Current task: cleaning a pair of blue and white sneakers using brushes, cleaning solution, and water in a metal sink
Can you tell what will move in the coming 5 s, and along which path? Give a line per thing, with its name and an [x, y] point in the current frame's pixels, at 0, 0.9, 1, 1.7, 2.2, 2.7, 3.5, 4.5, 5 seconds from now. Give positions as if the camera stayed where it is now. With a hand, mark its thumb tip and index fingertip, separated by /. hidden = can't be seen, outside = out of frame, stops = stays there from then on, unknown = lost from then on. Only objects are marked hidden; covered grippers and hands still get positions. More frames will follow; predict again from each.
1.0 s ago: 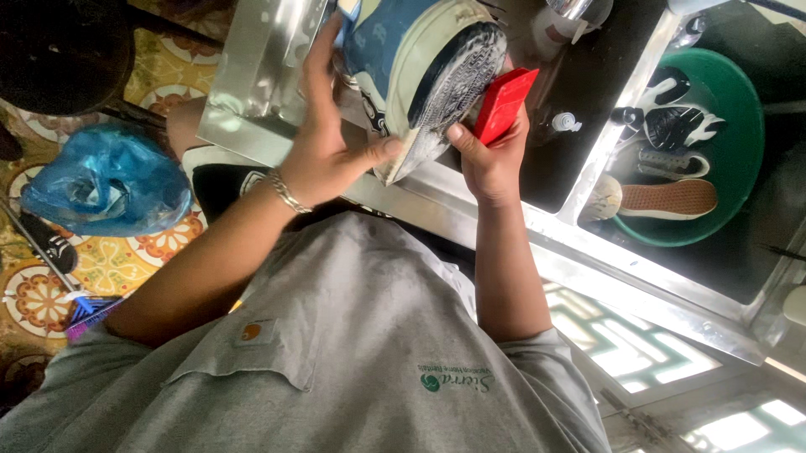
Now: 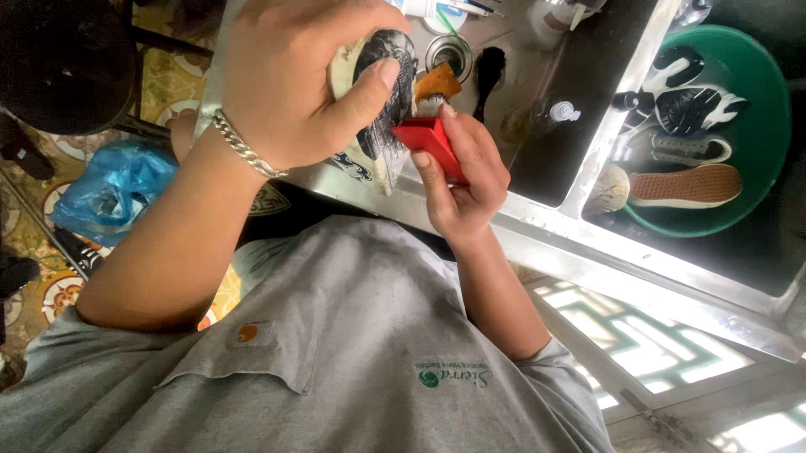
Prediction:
blue and white sneaker: [371, 101] [383, 93] [382, 93] [379, 102] [379, 109] [379, 112] [378, 118] [377, 124] [372, 121]
red scrub brush: [432, 141] [440, 143] [440, 142] [433, 138] [431, 145] [431, 147] [428, 151] [495, 141] [431, 150]
left hand: [396, 58]/[402, 34] [451, 106]/[419, 48] [438, 124]/[414, 48] [423, 138]/[415, 58] [420, 146]/[411, 77] [420, 150]/[412, 84] [415, 153]/[401, 83] [427, 95]/[401, 72] unknown
right hand: [419, 151]/[445, 114] [420, 146]/[428, 110] [417, 144]/[422, 105] [413, 149]/[415, 114] [409, 156]/[409, 124] [408, 159]/[406, 128] [406, 165]/[404, 136] [479, 141]/[554, 106] [416, 154]/[440, 115]

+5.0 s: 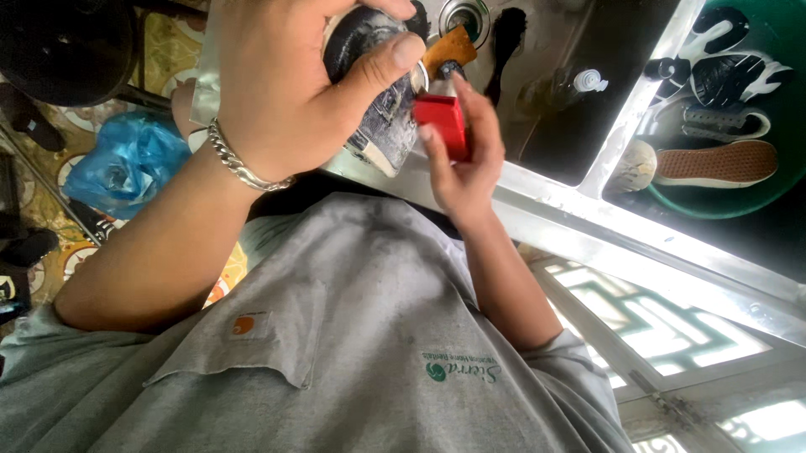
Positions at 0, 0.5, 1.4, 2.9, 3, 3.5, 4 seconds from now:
blue and white sneaker: [374, 90] [369, 87] [360, 99] [343, 104] [337, 101] [328, 111] [313, 108]
red scrub brush: [442, 123] [434, 127] [446, 126] [429, 119] [421, 122] [435, 115] [430, 121]
right hand: [425, 128]/[453, 83] [418, 133]/[450, 92] [395, 142]/[497, 49] [393, 124]/[451, 36] [395, 127]/[455, 33] [392, 127]/[442, 29] [375, 134]/[421, 67]

